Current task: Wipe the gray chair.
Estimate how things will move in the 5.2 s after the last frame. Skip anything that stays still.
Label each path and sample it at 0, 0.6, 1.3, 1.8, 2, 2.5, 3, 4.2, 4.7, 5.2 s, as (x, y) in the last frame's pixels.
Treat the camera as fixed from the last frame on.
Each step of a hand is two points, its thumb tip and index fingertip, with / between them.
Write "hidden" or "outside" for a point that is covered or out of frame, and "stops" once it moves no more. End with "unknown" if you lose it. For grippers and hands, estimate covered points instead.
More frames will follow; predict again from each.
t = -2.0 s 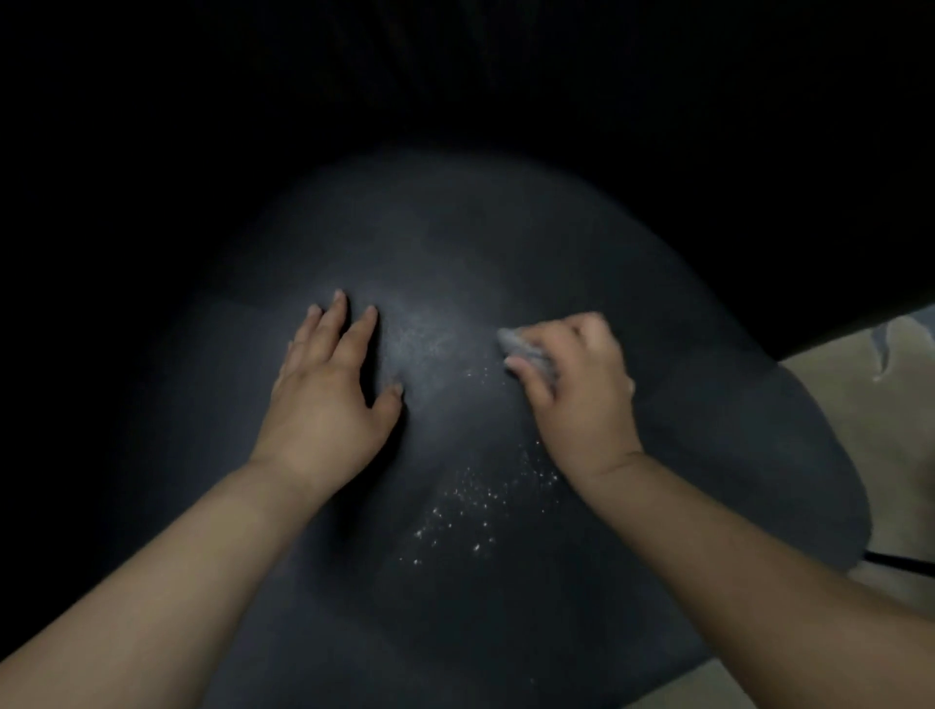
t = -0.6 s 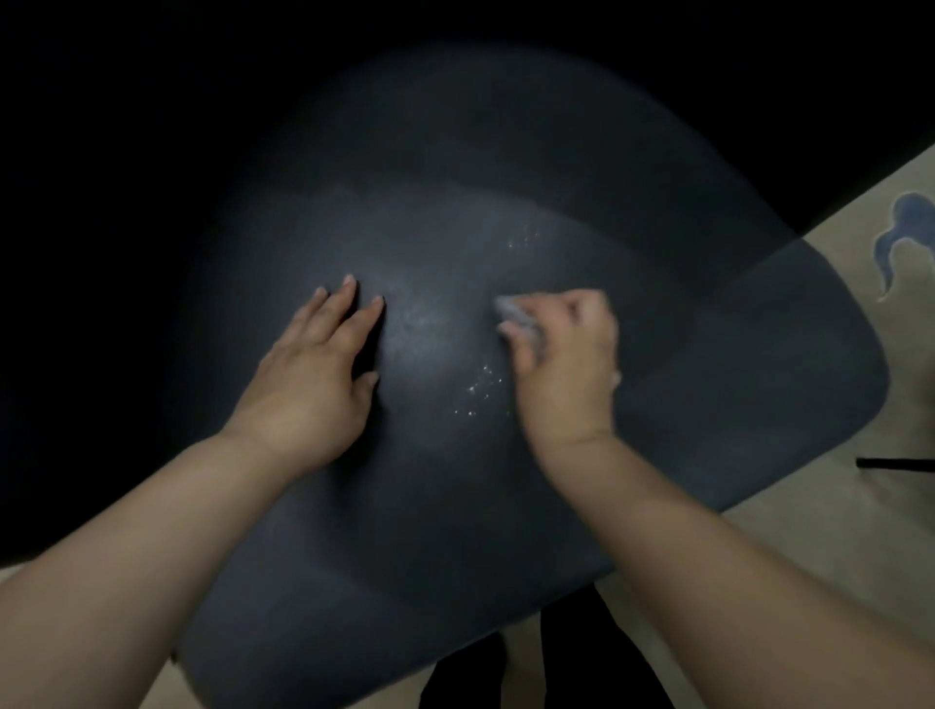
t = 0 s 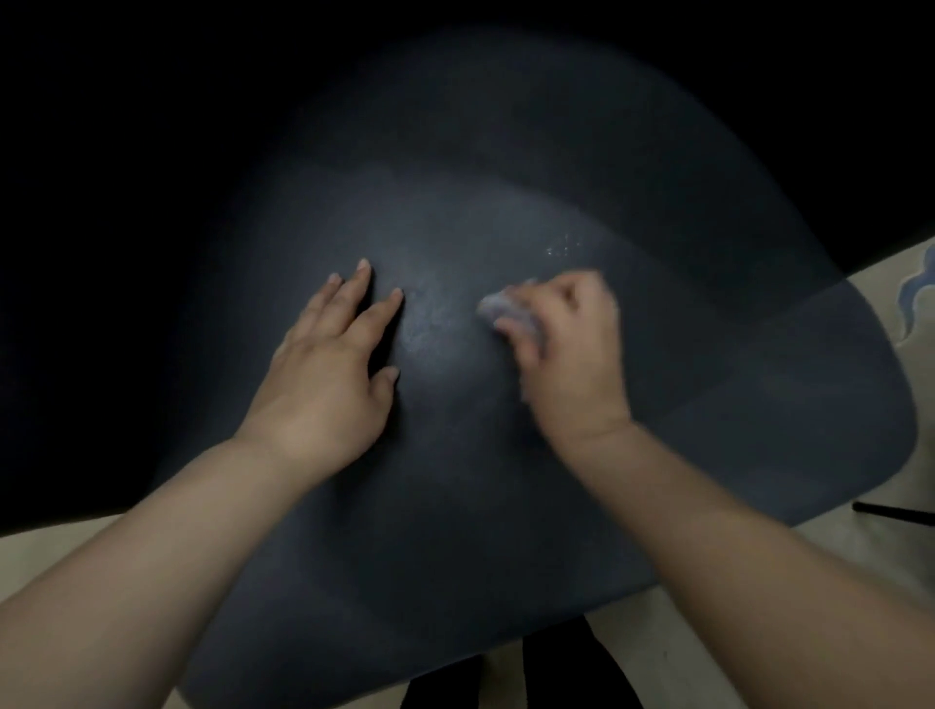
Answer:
small gray cleaning cloth: (513, 314) (611, 185) (548, 360) (650, 407) (553, 475) (571, 486) (690, 325) (541, 24) (413, 38) (303, 87)
left hand: (394, 365)/(395, 280) (425, 335)/(423, 247) (443, 425)/(443, 328) (482, 472)/(482, 352) (502, 490)/(516, 368) (505, 488)/(519, 368) (508, 446)/(514, 347) (426, 240)/(397, 150) (390, 248)/(359, 160) (326, 306)/(266, 210)
right hand: (508, 318)/(511, 301) (599, 187)/(601, 177) (546, 372)/(550, 351) (638, 406)/(646, 381) (541, 484)/(542, 453) (562, 491)/(567, 460) (680, 319)/(687, 298) (552, 25)/outside (420, 44)/(406, 5) (305, 84)/(285, 49)

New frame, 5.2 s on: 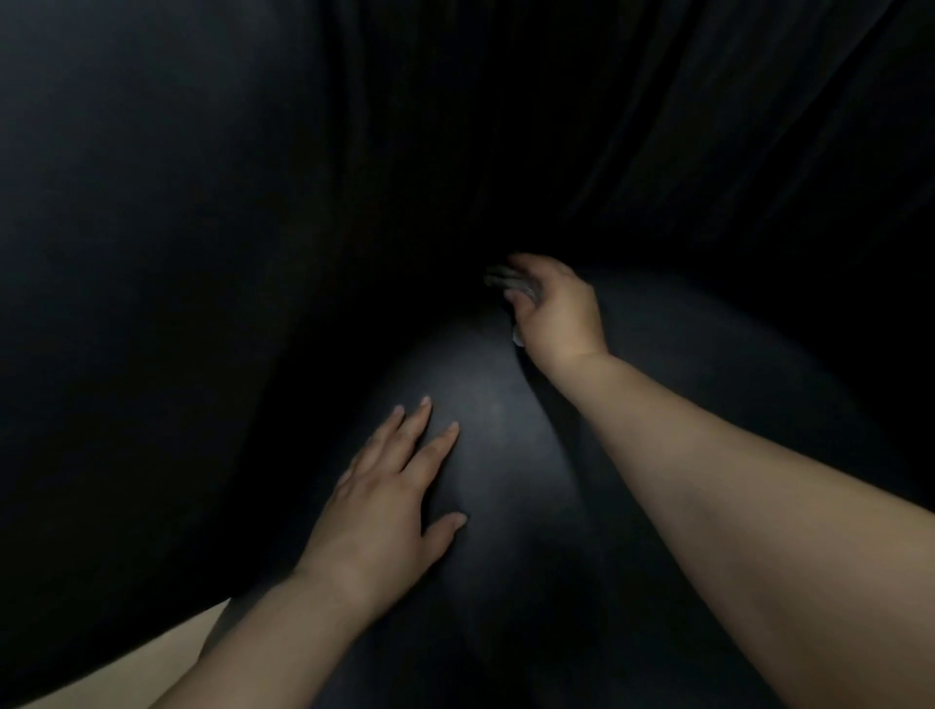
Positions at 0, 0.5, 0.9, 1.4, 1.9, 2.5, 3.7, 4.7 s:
small gray cleaning cloth: (516, 287) (433, 386) (564, 455) hidden hidden hidden outside (4, 194)
left hand: (469, 503)/(455, 401) (439, 537)/(417, 437) (406, 591)/(403, 457) unknown
right hand: (520, 288)/(514, 253) (450, 403)/(426, 373) (558, 459)/(545, 408) unknown

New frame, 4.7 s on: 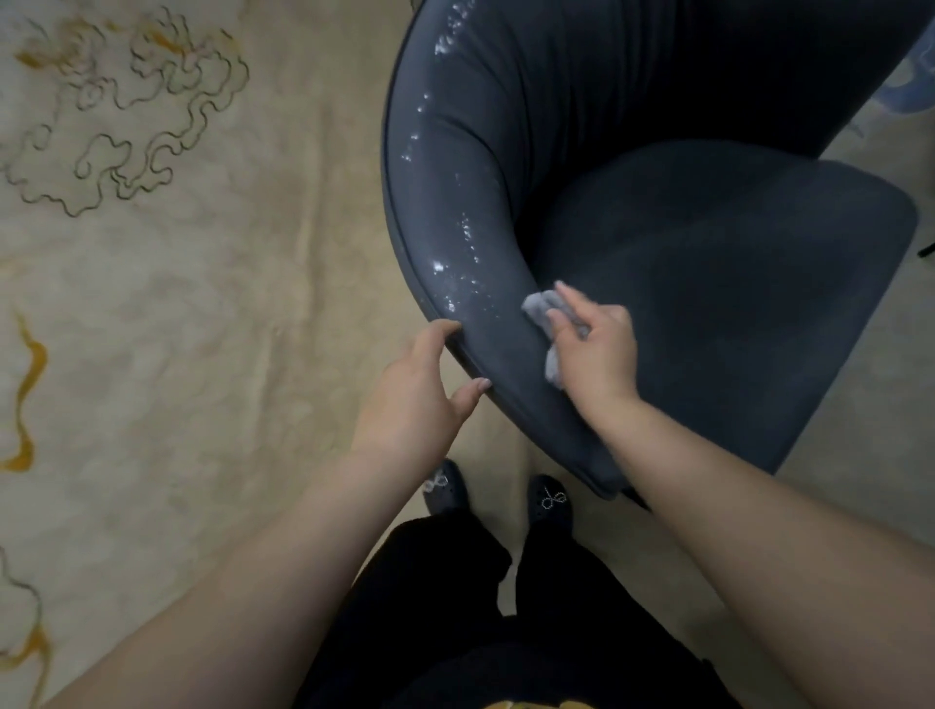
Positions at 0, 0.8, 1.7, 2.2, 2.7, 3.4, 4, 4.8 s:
small gray cleaning cloth: (554, 320) (454, 291) (486, 293) (500, 329) (442, 204) (432, 133) (433, 68) outside
left hand: (489, 378)/(461, 324) (406, 219)/(401, 190) (419, 300)/(388, 207) (435, 320)/(394, 236) (399, 267)/(380, 190) (399, 189)/(405, 125) (412, 135)/(401, 68) (456, 41)/outside
right hand: (557, 307)/(560, 279) (445, 294)/(449, 245) (476, 299)/(467, 262) (489, 334)/(478, 298) (433, 210)/(426, 176) (423, 137)/(425, 94) (424, 71)/(422, 34) outside

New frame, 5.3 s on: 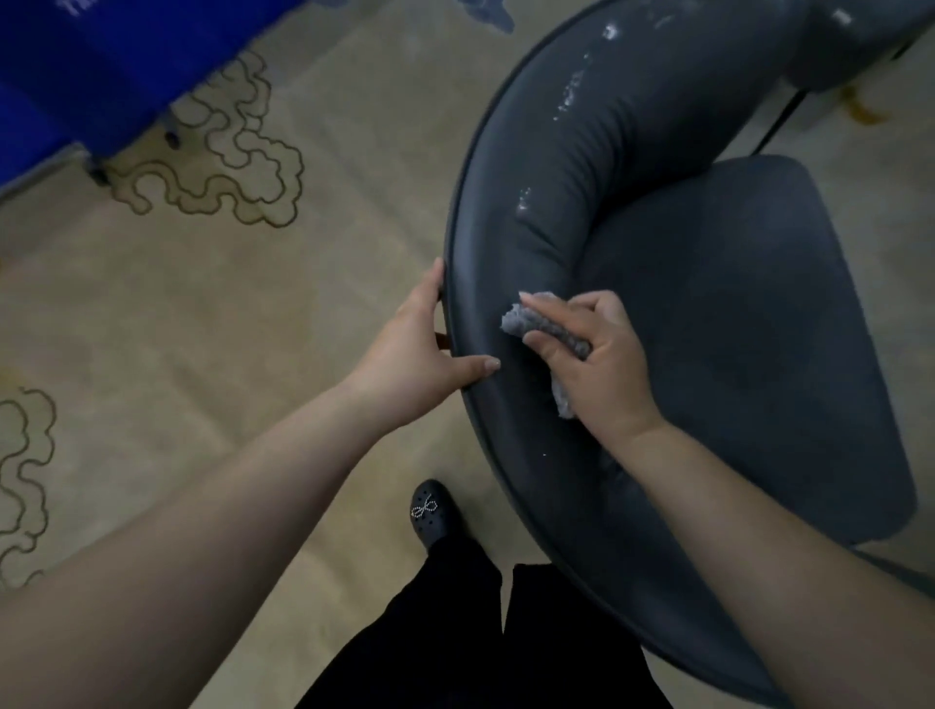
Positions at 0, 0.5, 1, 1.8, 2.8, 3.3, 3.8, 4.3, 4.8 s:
small gray cleaning cloth: (546, 330) (556, 432) (607, 423) (552, 346) (546, 207) (556, 144) (591, 69) (651, 18) (636, 36)
left hand: (496, 359)/(439, 249) (507, 397)/(435, 280) (510, 399)/(445, 282) (507, 344)/(463, 232) (502, 215)/(490, 100) (520, 167)/(514, 74) (552, 102)/(561, 38) (568, 68)/outside (596, 35)/(638, 11)
right hand: (527, 333)/(531, 288) (544, 435)/(537, 391) (587, 420)/(585, 385) (530, 339)/(541, 295) (520, 201)/(551, 164) (539, 134)/(571, 94) (571, 58)/(598, 50) (630, 9)/(657, 7) (621, 25)/(644, 29)

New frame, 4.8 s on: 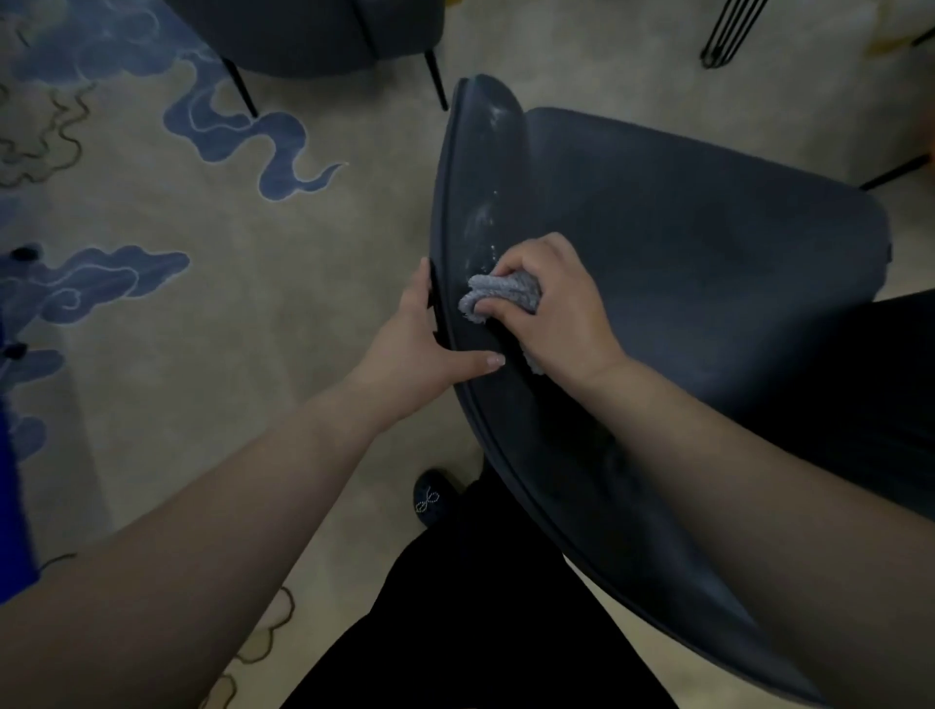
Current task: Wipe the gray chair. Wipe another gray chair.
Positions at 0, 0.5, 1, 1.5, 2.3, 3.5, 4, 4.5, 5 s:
small gray cleaning cloth: (504, 295) (492, 210) (495, 156) (515, 108) (528, 89) (536, 153) (533, 179) (573, 264) (530, 159)
left hand: (519, 362)/(444, 259) (496, 287)/(415, 196) (514, 229)/(433, 147) (517, 212)/(435, 142) (517, 217)/(442, 148) (514, 215)/(441, 152) (507, 219)/(438, 155) (510, 207)/(437, 150) (382, 177)/(366, 110)
right hand: (480, 302)/(500, 283) (468, 216)/(487, 201) (475, 159)/(492, 145) (496, 101)/(514, 100) (514, 71)/(528, 73) (523, 146)/(521, 141) (524, 174)/(530, 140) (570, 246)/(570, 235) (522, 133)/(540, 121)

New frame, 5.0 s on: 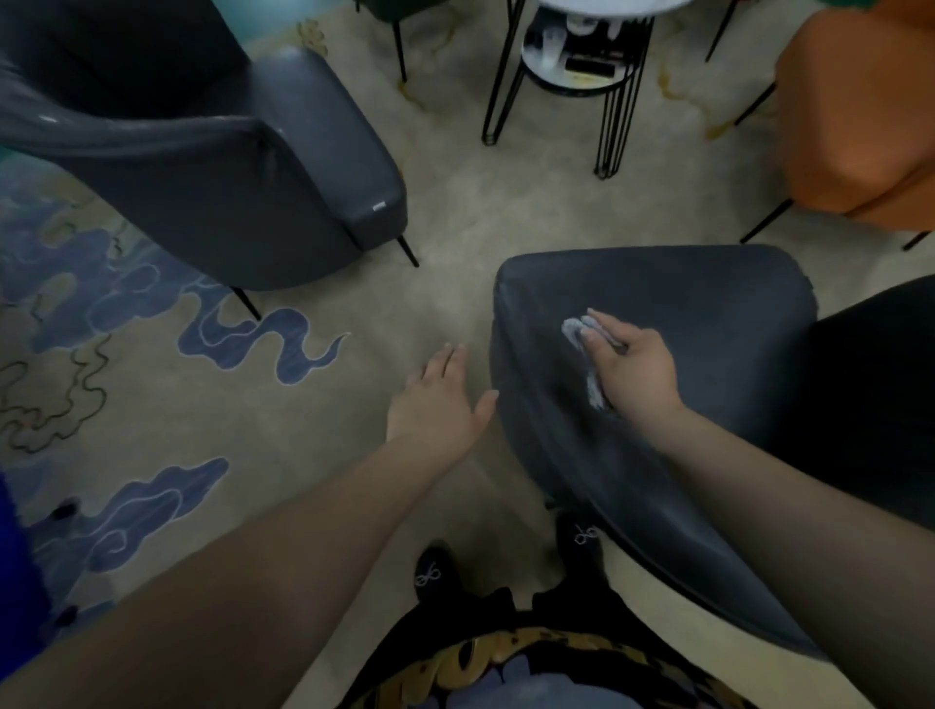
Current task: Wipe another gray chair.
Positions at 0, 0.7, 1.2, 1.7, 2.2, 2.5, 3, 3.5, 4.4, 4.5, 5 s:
small gray cleaning cloth: (592, 344) (410, 277) (384, 163) (370, 63) outside outside outside outside outside (258, 11) (308, 124)
left hand: (493, 384)/(457, 339) (286, 354)/(263, 313) (273, 230)/(255, 204) (270, 129)/(270, 100) (316, 55)/(312, 38) (331, 7)/(314, 2) (312, 5)/(290, 12) outside (309, 54)/(283, 76) (309, 71)/(282, 91) (314, 146)/(293, 160)
right hand: (585, 332)/(586, 317) (396, 259)/(405, 251) (363, 143)/(377, 159) (354, 42)/(369, 46) outside outside outside outside outside (252, 12)/(235, 18) (315, 123)/(300, 132)

